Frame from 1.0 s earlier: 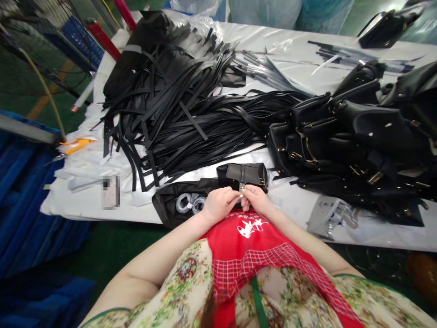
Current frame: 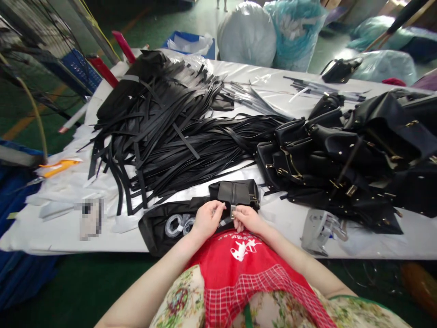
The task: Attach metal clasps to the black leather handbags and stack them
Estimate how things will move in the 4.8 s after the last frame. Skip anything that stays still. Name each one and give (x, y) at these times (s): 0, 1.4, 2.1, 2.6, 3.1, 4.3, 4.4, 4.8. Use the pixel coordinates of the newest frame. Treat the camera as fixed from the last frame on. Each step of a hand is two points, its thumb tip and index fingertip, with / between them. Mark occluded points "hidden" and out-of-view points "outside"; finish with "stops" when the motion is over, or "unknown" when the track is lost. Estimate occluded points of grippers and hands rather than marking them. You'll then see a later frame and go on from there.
black leather handbag with gold clasp: (235, 195) (238, 180) (237, 194) (239, 187) (230, 186) (227, 192) stops
right hand: (231, 213)/(234, 219) (242, 179)/(244, 180) (232, 221)/(227, 214) (253, 216)/(248, 206) (247, 216)/(241, 208) (216, 198)/(211, 187) (216, 198)/(211, 186) (223, 202)/(220, 192)

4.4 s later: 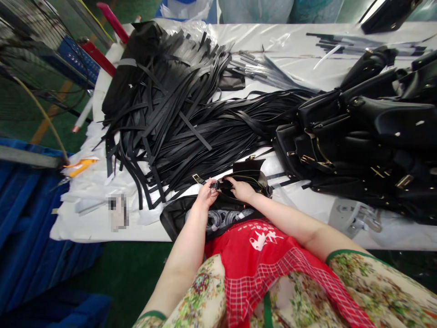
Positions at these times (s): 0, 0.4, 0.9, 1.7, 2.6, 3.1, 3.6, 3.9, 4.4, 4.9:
left hand: (213, 177)/(215, 183) (212, 178)/(214, 183) (211, 180)/(214, 185) (210, 181)/(215, 186) (235, 195)/(225, 190) (227, 192)/(224, 190) (227, 206)/(225, 199) stops
right hand: (233, 191)/(226, 179) (240, 195)/(236, 185) (246, 209)/(241, 207) (262, 201)/(261, 201) (238, 194)/(237, 192) (246, 181)/(245, 182) (267, 180)/(261, 177) (271, 184)/(269, 185) (259, 189)/(258, 190) (272, 182)/(276, 178)

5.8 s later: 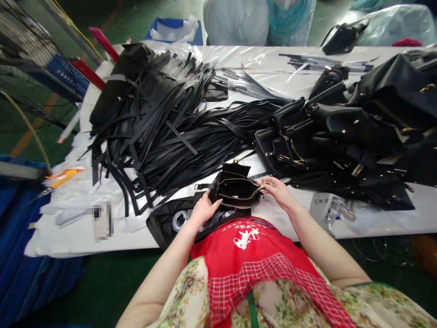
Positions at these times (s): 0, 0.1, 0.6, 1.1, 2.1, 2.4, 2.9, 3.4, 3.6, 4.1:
black leather handbag with gold clasp: (236, 189) (236, 188) (234, 190) (235, 189) (234, 184) (235, 182) (274, 203) stops
left hand: (220, 200)/(209, 193) (219, 201)/(209, 194) (214, 212)/(209, 207) (212, 214)/(208, 209) (220, 208)/(218, 202) (215, 208)/(213, 202) (221, 206)/(220, 202) (217, 204)/(216, 201) (214, 204)/(213, 201) (213, 201)/(212, 198)
right hand: (263, 184)/(262, 181) (262, 184)/(260, 182) (256, 195)/(250, 191) (256, 210)/(250, 208) (254, 198)/(254, 199) (260, 193)/(258, 194) (303, 219)/(302, 220) (299, 166)/(298, 164) (288, 163)/(290, 161) (329, 111)/(326, 121)

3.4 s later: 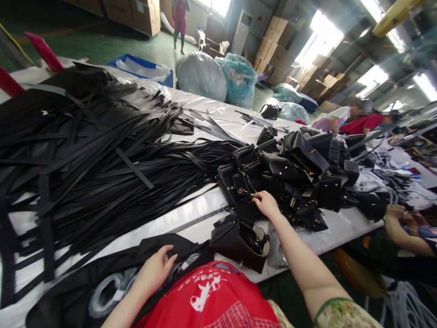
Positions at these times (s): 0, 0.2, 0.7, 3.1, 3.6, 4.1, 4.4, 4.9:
black leather handbag with gold clasp: (246, 190) (246, 188) (251, 190) (169, 235) (163, 243) (175, 235) (181, 232) (180, 235)
left hand: (174, 254)/(172, 249) (170, 254)/(168, 250) (169, 251)/(167, 246) (137, 261)/(138, 261) (104, 242)/(106, 239) (138, 229)/(144, 223) (144, 231)/(148, 223) (148, 241)/(148, 225)
right hand: (255, 200)/(254, 199) (247, 197)/(248, 196) (270, 163)/(269, 169) (168, 201)/(165, 197) (132, 224)/(141, 228) (156, 222)/(162, 230) (161, 231)/(165, 231) (161, 226)/(161, 227)

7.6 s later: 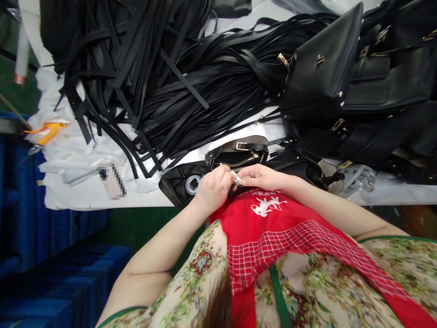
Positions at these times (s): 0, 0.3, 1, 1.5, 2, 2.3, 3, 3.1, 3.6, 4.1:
black leather handbag with gold clasp: (239, 159) (240, 159) (240, 158) (239, 159) (235, 149) (231, 134) (237, 139) (241, 138) stops
left hand: (234, 180)/(231, 181) (240, 186)/(241, 184) (243, 189)/(245, 191) (237, 184)/(236, 185) (154, 160)/(162, 153) (155, 170)/(166, 165) (186, 166)/(191, 165) (189, 166)/(193, 165) (253, 178)/(255, 171) (249, 173)/(248, 176)
right hand: (240, 183)/(236, 188) (239, 178)/(240, 188) (242, 169)/(246, 182) (244, 158)/(247, 173) (263, 111)/(261, 114) (230, 155)/(235, 134) (240, 133)/(245, 135) (244, 130)/(248, 133) (244, 126)/(251, 135) (248, 127)/(254, 137)

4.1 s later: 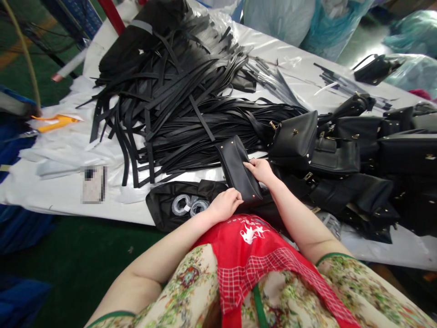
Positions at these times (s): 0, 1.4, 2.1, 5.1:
black leather handbag with gold clasp: (239, 169) (210, 173) (269, 170) outside
left hand: (240, 200)/(239, 203) (187, 171)/(191, 172) (230, 179)/(231, 173) unknown
right hand: (245, 163)/(248, 171) (213, 191)/(215, 182) (285, 168)/(282, 162) unknown

